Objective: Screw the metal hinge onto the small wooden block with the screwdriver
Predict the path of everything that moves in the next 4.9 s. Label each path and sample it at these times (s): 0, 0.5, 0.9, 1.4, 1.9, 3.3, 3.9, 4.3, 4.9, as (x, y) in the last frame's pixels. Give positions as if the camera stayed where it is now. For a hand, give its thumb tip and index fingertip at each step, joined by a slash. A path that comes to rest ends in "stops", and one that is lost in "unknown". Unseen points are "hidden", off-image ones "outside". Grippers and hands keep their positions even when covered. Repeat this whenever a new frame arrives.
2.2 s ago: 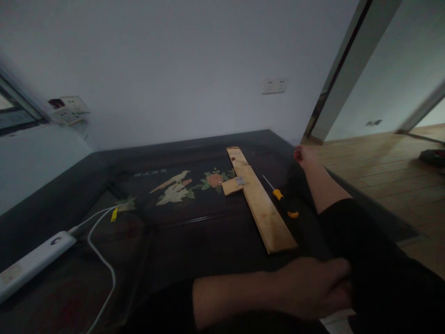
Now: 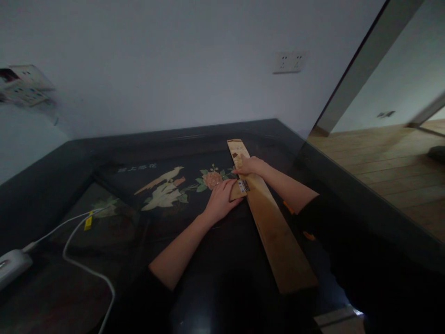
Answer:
small wooden block: (236, 192) (225, 198) (222, 203) stops
long wooden plank: (262, 215) (257, 218) (253, 228) stops
metal hinge: (238, 189) (232, 193) (231, 197) (228, 197) stops
left hand: (241, 199)/(238, 181) (231, 208)/(229, 186) (227, 212)/(227, 191) (226, 211)/(226, 190) (227, 211)/(227, 190) (227, 210)/(223, 187) stops

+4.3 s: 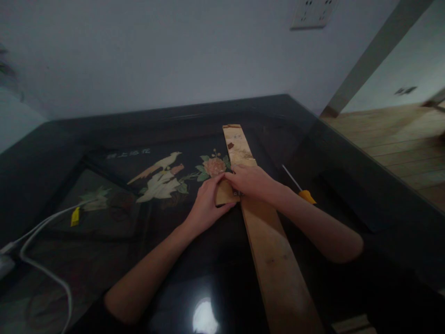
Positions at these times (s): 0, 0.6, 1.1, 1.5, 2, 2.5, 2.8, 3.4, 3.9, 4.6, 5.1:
left hand: (233, 202)/(226, 175) (233, 202)/(227, 176) (233, 202)/(227, 177) (233, 202)/(228, 177) (232, 202)/(226, 183) (232, 202)/(233, 188) (231, 202)/(234, 191) stops

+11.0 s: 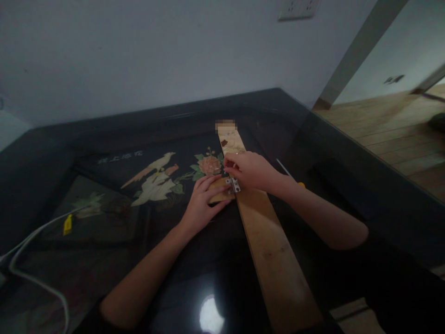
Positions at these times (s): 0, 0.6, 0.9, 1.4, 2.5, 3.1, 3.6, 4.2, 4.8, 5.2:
right hand: (226, 168)/(226, 169) (231, 170)/(224, 175) (232, 181)/(230, 185) (230, 192)/(227, 185) (229, 186)/(226, 183) (231, 186)/(229, 184) (230, 186)/(229, 184) (231, 187)/(228, 187) (230, 187)/(224, 184) (227, 190)/(225, 183)

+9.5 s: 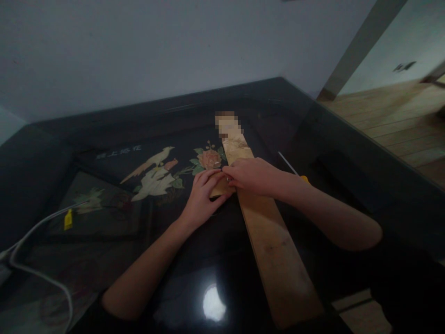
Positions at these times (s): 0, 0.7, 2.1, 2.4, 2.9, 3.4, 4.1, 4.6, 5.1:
small wooden block: (220, 188) (222, 188) (131, 198) (123, 199) (123, 204) (120, 203) (127, 201) stops
left hand: (227, 193)/(227, 176) (227, 195)/(228, 174) (140, 199)/(135, 186) (134, 198)/(127, 184) (129, 200)/(133, 191) (151, 205)/(150, 200) (236, 166)/(237, 164) (236, 172)/(233, 172) (236, 170)/(233, 170)
right hand: (231, 180)/(229, 177) (232, 176)/(231, 176) (197, 200)/(194, 201) (147, 211)/(147, 211) (171, 206)/(172, 201) (272, 189)/(268, 187) (244, 194)/(236, 179) stops

